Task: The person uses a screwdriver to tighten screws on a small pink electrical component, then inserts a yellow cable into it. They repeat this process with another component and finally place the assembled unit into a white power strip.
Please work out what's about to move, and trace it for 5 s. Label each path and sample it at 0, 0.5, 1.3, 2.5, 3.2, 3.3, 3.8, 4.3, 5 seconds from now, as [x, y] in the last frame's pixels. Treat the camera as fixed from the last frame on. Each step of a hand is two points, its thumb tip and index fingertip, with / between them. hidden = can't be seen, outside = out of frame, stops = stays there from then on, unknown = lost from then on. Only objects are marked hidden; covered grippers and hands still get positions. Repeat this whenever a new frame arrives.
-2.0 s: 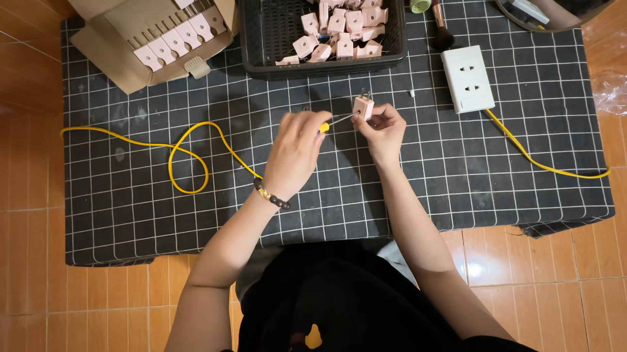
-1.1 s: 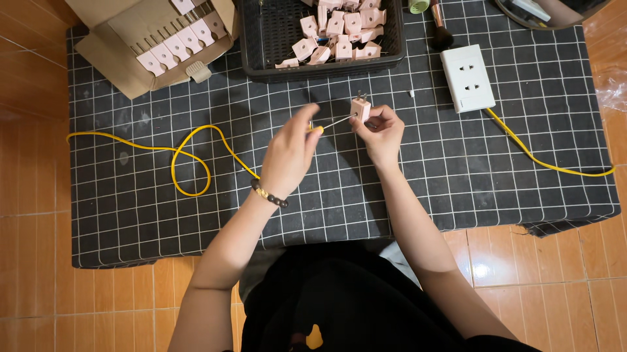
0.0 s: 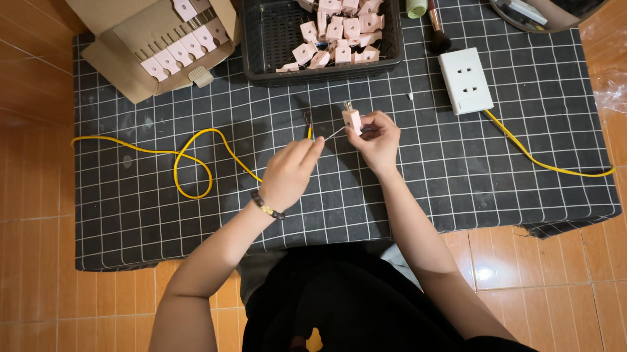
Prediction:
yellow and blue screwdriver: [319, 143] [308, 147] [281, 125] [281, 125] [281, 125] [281, 125] [281, 125] [288, 132] [316, 114]
pink plug: [352, 120] [341, 127] [313, 135] [171, 16] stops
pink plug: hidden hidden hidden hidden [312, 43] [309, 32] [350, 114] [354, 104] [365, 104]
left hand: [315, 153]/[321, 142] [307, 157]/[312, 150] [312, 143]/[311, 132] [165, 34]/[158, 23] [311, 56]/[305, 42] [315, 43]/[303, 19] [328, 131]/[322, 105] [271, 139]/[279, 128] [316, 123]/[316, 113]
right hand: [346, 129]/[358, 122] [336, 136]/[345, 124] [314, 146]/[314, 130] [306, 159]/[301, 154] [309, 151]/[305, 149] [320, 141]/[314, 139] [361, 108]/[344, 102] [361, 113]/[351, 93] [382, 99]/[357, 95]

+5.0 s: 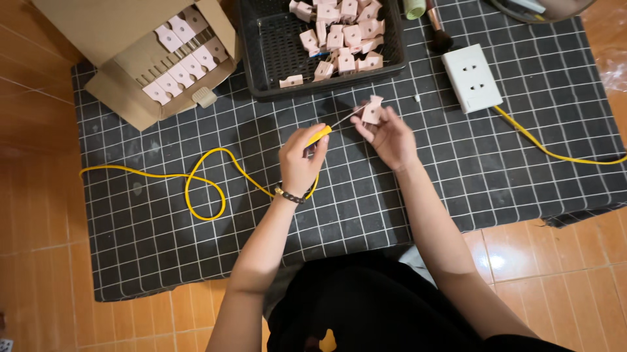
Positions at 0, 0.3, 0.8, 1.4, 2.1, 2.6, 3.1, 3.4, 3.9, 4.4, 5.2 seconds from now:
left hand: [327, 135]/[326, 126] [329, 140]/[329, 132] [327, 141]/[328, 133] [315, 136]/[323, 136] [329, 141]/[328, 128] [331, 149]/[333, 140] [331, 148]/[331, 136] [323, 142]/[327, 132] [317, 140]/[319, 126] [309, 132]/[317, 133] [317, 135]/[318, 125]
right hand: [390, 105]/[364, 102] [385, 110]/[364, 99] [380, 113]/[366, 100] [372, 119]/[372, 101] [381, 113]/[370, 104] [382, 114]/[362, 108] [382, 116]/[365, 107] [376, 118]/[370, 104] [369, 122]/[369, 106] [365, 125]/[367, 106] [363, 126]/[364, 107]

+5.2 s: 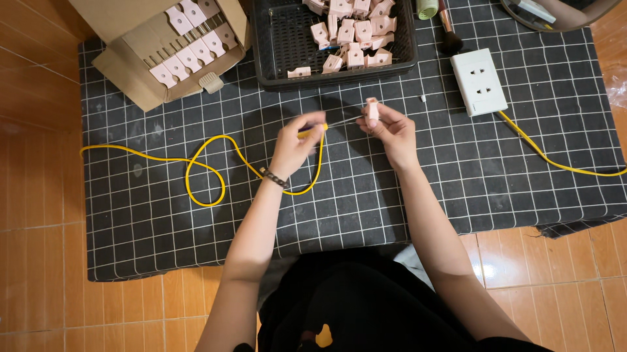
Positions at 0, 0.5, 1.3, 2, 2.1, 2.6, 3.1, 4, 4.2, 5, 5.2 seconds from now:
pink plug: [372, 110] [373, 110] [372, 110] [371, 111] [371, 110] [370, 111] [373, 109] [388, 103] [392, 113] stops
small metal plug pin: hidden hidden hidden hidden hidden hidden hidden [362, 133] [362, 133] [357, 135] [371, 121]
right hand: [368, 120]/[371, 101] [370, 120]/[372, 101] [367, 120]/[369, 103] [366, 120]/[368, 104] [367, 119]/[369, 102] [365, 120]/[367, 103] [368, 116]/[372, 101] [385, 104]/[385, 101] [401, 107]/[393, 111] [360, 135]/[360, 132] [378, 119]/[374, 117]

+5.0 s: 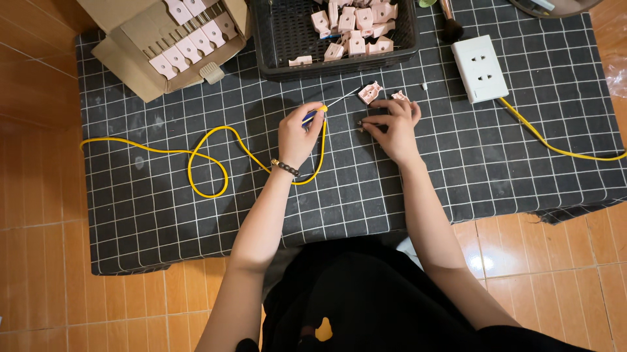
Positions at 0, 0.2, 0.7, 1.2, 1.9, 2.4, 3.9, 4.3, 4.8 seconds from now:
yellow and blue screwdriver: [325, 109] [332, 112] [331, 115] [333, 114] [339, 119] [338, 117] [333, 113] [326, 116] [316, 106]
small metal plug pin: [362, 123] [376, 109] [384, 90] [386, 90] [383, 103] [381, 107] [379, 103] [374, 106] [353, 112]
left hand: [322, 111]/[322, 104] [329, 117]/[331, 108] [327, 117]/[330, 111] [329, 117]/[332, 111] [337, 124]/[339, 115] [332, 120]/[338, 119] [325, 117]/[330, 106] [319, 110]/[323, 109] [300, 99]/[310, 106]
right hand: [364, 124]/[364, 121] [382, 107]/[378, 105] [392, 88]/[391, 84] [396, 84]/[391, 75] [387, 95]/[381, 93] [387, 101]/[385, 98] [380, 98]/[381, 96] [373, 101]/[375, 98] [354, 116]/[354, 105]

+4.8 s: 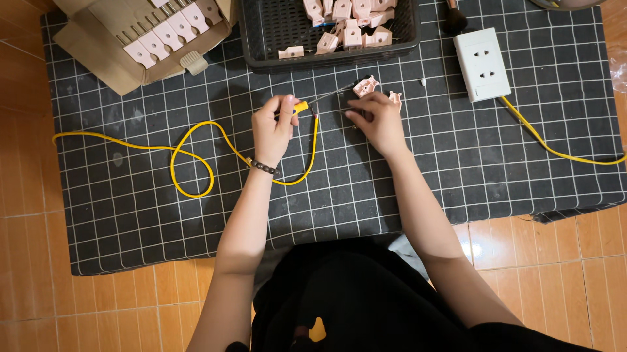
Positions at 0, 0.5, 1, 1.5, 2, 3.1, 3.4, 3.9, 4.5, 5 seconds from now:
yellow and blue screwdriver: [306, 105] [306, 105] [311, 110] [314, 112] [320, 115] [322, 116] [322, 113] [321, 117] [319, 122] [284, 101]
small metal plug pin: [357, 125] [357, 124] [377, 91] [384, 93] [380, 100] [371, 99] [372, 99] [368, 99] [365, 112] [369, 97]
left hand: [288, 97]/[299, 104] [289, 98]/[300, 105] [295, 101]/[305, 107] [299, 104]/[309, 110] [321, 117]/[316, 109] [314, 114]/[321, 110] [313, 115]/[321, 108] [312, 111]/[316, 112] [310, 110]/[312, 113] [281, 104]/[276, 103]
right hand: [347, 114]/[347, 103] [361, 127]/[358, 121] [380, 97]/[382, 86] [393, 89]/[389, 81] [385, 95]/[378, 88] [370, 99]/[368, 95] [372, 98]/[370, 93] [369, 98]/[367, 94] [365, 101]/[364, 98] [370, 96]/[371, 90]

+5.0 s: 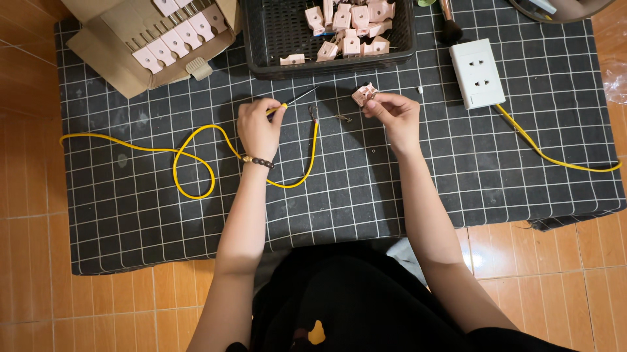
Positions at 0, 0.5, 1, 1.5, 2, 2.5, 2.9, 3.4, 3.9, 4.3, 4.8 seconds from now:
yellow and blue screwdriver: [285, 106] [285, 104] [285, 104] [285, 104] [285, 104] [285, 104] [285, 104] [285, 104] [285, 104] [285, 106] [300, 106]
small metal plug pin: [367, 102] [370, 98] [366, 102] [349, 119] [346, 123] [347, 124] [347, 124] [348, 117] [359, 111] [361, 110] [364, 109]
left hand: [283, 109]/[278, 107] [323, 139]/[320, 125] [331, 131]/[330, 112] [342, 133]/[346, 129] [344, 135]/[346, 136] [339, 131]/[342, 132] [336, 129]/[339, 129] [335, 126]/[336, 123] [325, 121]/[325, 113] [278, 114]/[279, 97] [280, 104]/[290, 97]
right hand: [368, 101]/[369, 96] [371, 100]/[372, 96] [368, 103]/[368, 99] [355, 115]/[353, 111] [351, 119]/[348, 116] [352, 119]/[348, 115] [352, 117]/[350, 114] [355, 111]/[350, 112] [369, 103]/[364, 105] stops

